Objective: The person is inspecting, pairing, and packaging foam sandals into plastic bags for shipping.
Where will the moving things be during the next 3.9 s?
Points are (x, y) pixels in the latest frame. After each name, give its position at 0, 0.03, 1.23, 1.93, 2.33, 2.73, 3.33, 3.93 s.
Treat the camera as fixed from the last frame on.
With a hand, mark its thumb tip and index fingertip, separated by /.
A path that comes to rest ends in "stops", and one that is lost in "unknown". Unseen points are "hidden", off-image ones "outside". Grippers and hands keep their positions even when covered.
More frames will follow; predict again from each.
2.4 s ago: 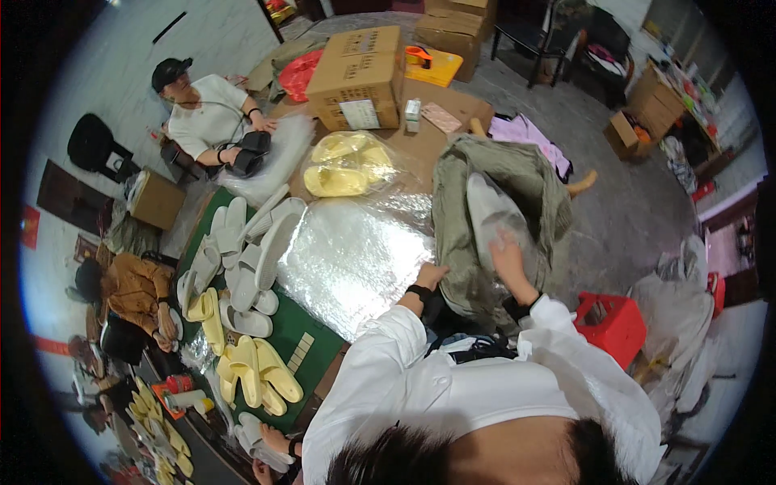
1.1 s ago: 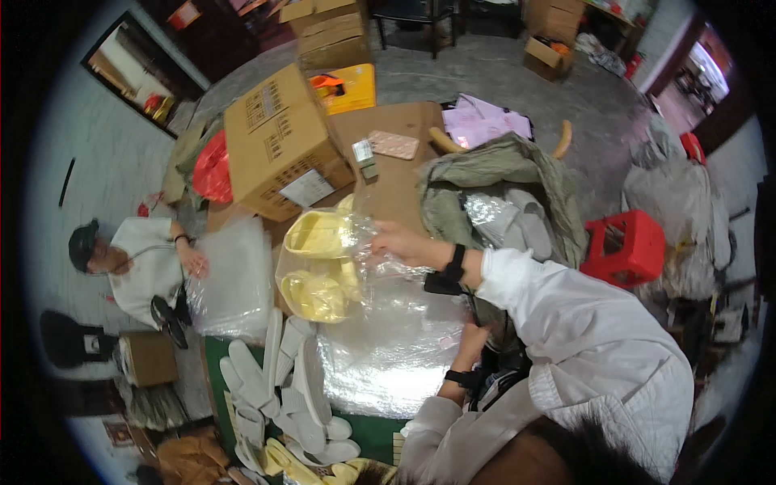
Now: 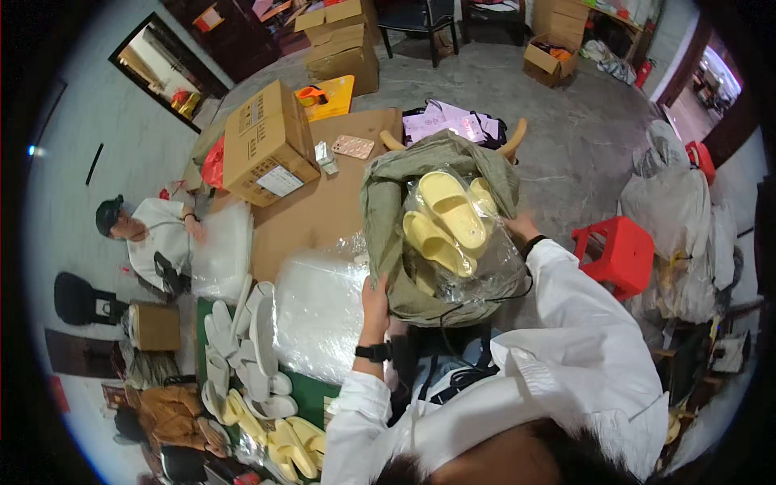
green woven sack: (441, 230) (425, 239) (457, 235) (450, 244) (444, 245) (432, 245) (436, 242) (385, 270)
left hand: (370, 286)/(368, 280) (370, 284)/(371, 279) (352, 284)/(363, 278) (383, 313)/(389, 310) (396, 312)/(394, 323) (392, 348)/(378, 324) (395, 327)/(393, 309) (374, 384)/(353, 375)
right hand: (488, 219)/(497, 208) (484, 225)/(492, 215) (552, 145)/(546, 144) (491, 146)/(493, 122) (483, 216)/(480, 193) (448, 141)/(448, 139) (486, 292)/(498, 284) (321, 437)/(315, 427)

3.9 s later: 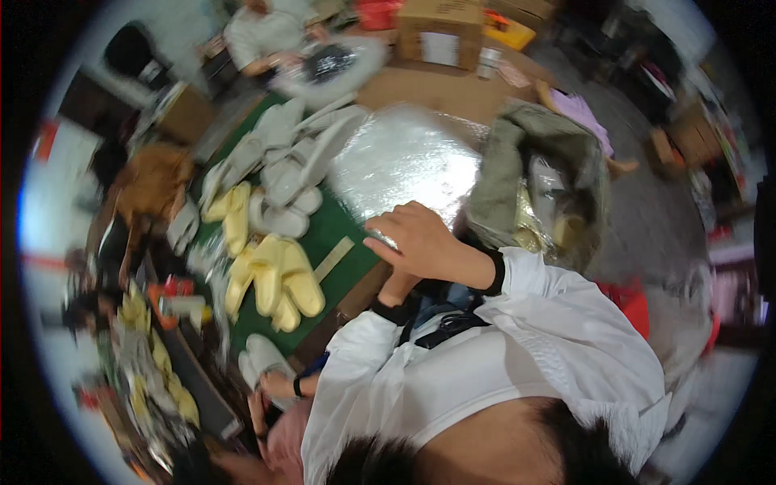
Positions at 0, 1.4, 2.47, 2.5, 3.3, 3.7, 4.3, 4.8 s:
pair of yellow sandals: (257, 274) (271, 229) (268, 159) stops
pair of yellow sandals: (298, 284) (298, 284) (300, 282) (298, 282) (339, 200) (402, 164) (408, 177) (409, 176)
left hand: (438, 244)/(428, 222) (281, 267)/(270, 268) (293, 274)/(296, 270) (293, 274)/(295, 270) (346, 203)/(351, 196) (412, 169)/(421, 169) (440, 231)/(435, 227) (440, 238)/(435, 228)
right hand: (377, 243)/(380, 229) (285, 235)/(287, 223) (366, 247)/(367, 245) (374, 251)/(375, 250) (371, 192)/(371, 170) (431, 145)/(425, 129) (410, 188)/(406, 178) (408, 182)/(410, 170)

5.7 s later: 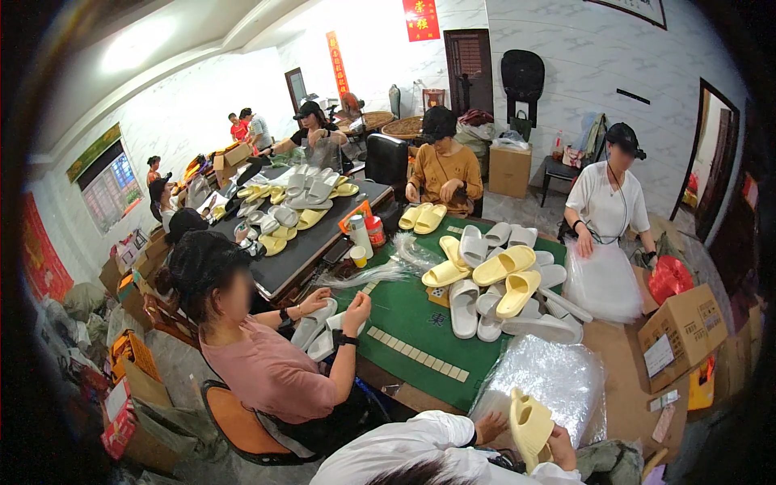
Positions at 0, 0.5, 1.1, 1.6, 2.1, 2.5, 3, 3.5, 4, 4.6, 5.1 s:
pair of yellow sandals: (531, 427) (522, 426) (529, 436) (548, 437) (525, 444) (527, 439) (542, 412) (562, 379) (534, 374) (545, 381) (633, 479)
clear plastic bag: hidden (545, 389) (546, 393) (543, 390) (543, 393) (545, 393) (542, 395) (559, 381) (532, 380) (537, 387) (626, 482)
pair of grey sandals: (324, 327) (324, 327) (324, 327) (324, 327) (324, 327) (324, 327) (324, 327) (324, 327) (324, 327) (324, 327) (421, 332)
left hand: (495, 442)/(503, 429) (493, 408)/(502, 403) (509, 391)/(505, 390) (507, 418)/(507, 413) (491, 434)/(505, 420) (499, 409)/(513, 388) (517, 428)/(540, 414) (518, 417)/(540, 414) (498, 412)/(514, 402) (498, 398)/(510, 394) (413, 326)/(388, 321)
right hand: (540, 434)/(538, 428) (534, 432)/(530, 429) (542, 447)/(539, 440) (563, 448)/(560, 439) (541, 457)/(535, 448) (541, 447)/(538, 440) (532, 429)/(540, 422) (554, 398)/(564, 389) (515, 405)/(521, 394) (550, 416)/(554, 408) outside

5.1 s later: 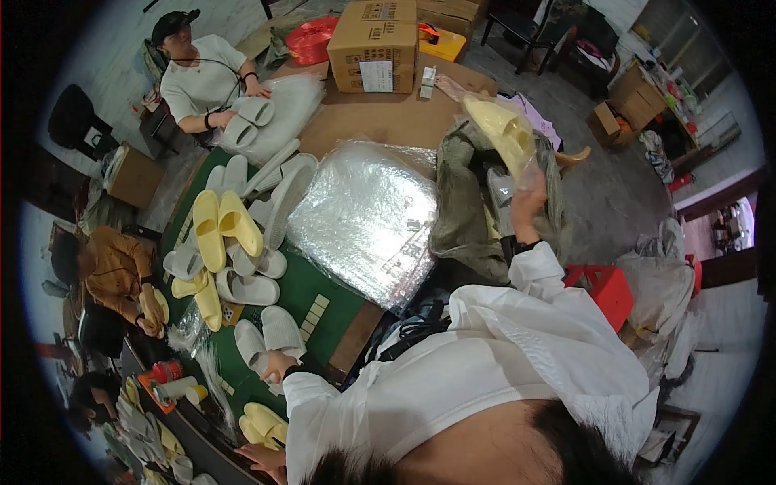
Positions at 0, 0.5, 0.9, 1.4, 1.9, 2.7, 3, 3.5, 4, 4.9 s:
pair of yellow sandals: (501, 133) (492, 182) stops
clear plastic bag: (503, 143) (493, 186) stops
pair of grey sandals: (270, 343) (268, 358) (270, 309) (358, 234) (394, 204) (369, 217) (369, 233) (383, 191) (444, 174) (437, 243)
left hand: (264, 353)/(261, 379) (266, 354)/(260, 352) (278, 321)/(276, 315) (362, 224)/(371, 219) (381, 245)/(375, 233) (390, 284)/(385, 268) (392, 283)/(384, 274) (387, 249)/(380, 240) (391, 244)/(392, 236) (392, 281)/(377, 269)
right hand: (521, 176)/(524, 167) (440, 226)/(443, 211) (389, 252)/(385, 248) (403, 237)/(393, 235) (399, 224)/(389, 216) (384, 229)/(367, 216) (378, 244)/(369, 232) (403, 189)/(395, 191) (466, 172)/(458, 171) (467, 236)/(453, 233)

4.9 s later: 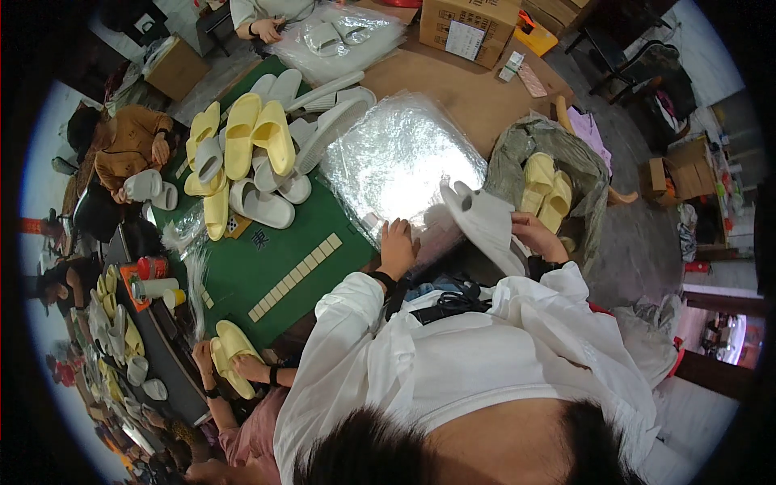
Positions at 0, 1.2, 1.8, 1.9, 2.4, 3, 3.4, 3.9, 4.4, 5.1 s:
pair of grey sandals: (485, 224) (463, 231) (439, 207) (437, 204) (408, 197) (398, 166) (391, 180) (392, 181) (393, 185) (395, 188)
clear plastic bag: (403, 176) (400, 177) (391, 180) (391, 179) (376, 180) (373, 174) (380, 173) (381, 175) (383, 178) (386, 182)
left hand: (418, 242)/(407, 224) (412, 223)/(416, 201) (404, 227)/(400, 198) (401, 230)/(397, 202) (404, 240)/(402, 211) (421, 245)/(429, 222) (387, 228)/(375, 206) (381, 231)/(367, 207) (382, 238)/(373, 208) (381, 243)/(373, 212)
right hand: (509, 229)/(497, 221) (484, 227)/(476, 229) (453, 210)/(456, 209) (450, 206)/(452, 205) (424, 218)/(422, 201) (418, 198)/(414, 181) (406, 208)/(406, 187) stops

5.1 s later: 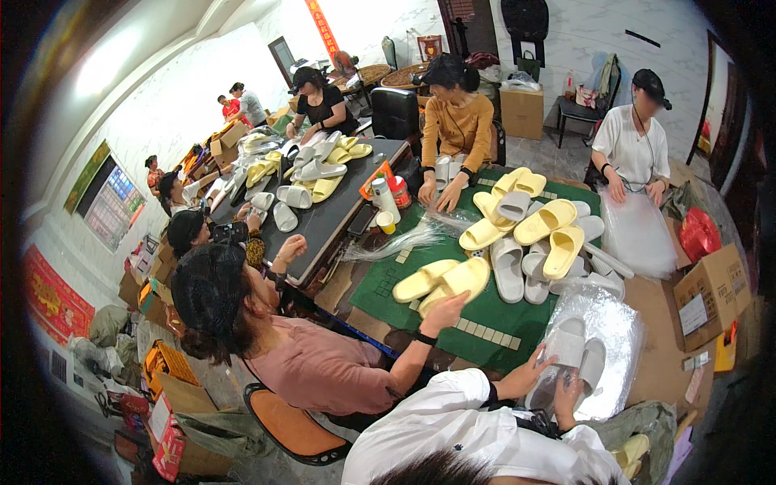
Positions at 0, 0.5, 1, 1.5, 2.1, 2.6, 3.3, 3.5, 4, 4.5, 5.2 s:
green woven sack: (637, 443) (637, 443) (637, 443) (637, 443) (637, 443) (637, 443) (637, 443) (637, 443) (637, 443) (637, 443) (604, 464)
pair of grey sandals: (572, 359) (570, 359) (570, 360) (570, 360) (570, 360) (575, 357) (582, 338) (567, 342) (576, 334) (652, 362) outside
clear plastic bag: (582, 349) (581, 350) (581, 351) (581, 353) (581, 352) (585, 351) (583, 344) (569, 345) (576, 340) (647, 376) outside
left hand: (532, 375)/(556, 355) (533, 377)/(555, 356) (531, 379)/(554, 357) (530, 379)/(553, 358) (529, 379)/(554, 358) (538, 371)/(551, 345) (535, 374)/(540, 348) (546, 369)/(556, 362) (580, 375)/(594, 361) (600, 437)/(626, 417) (572, 438)/(571, 418)
right hand: (560, 379)/(576, 369) (560, 379)/(574, 369) (559, 380)/(573, 369) (559, 380)/(573, 369) (558, 381)/(573, 371) (559, 381)/(576, 369) (572, 351)/(590, 338) (557, 371)/(565, 357) (577, 383)/(609, 364) (623, 444)/(631, 436) outside

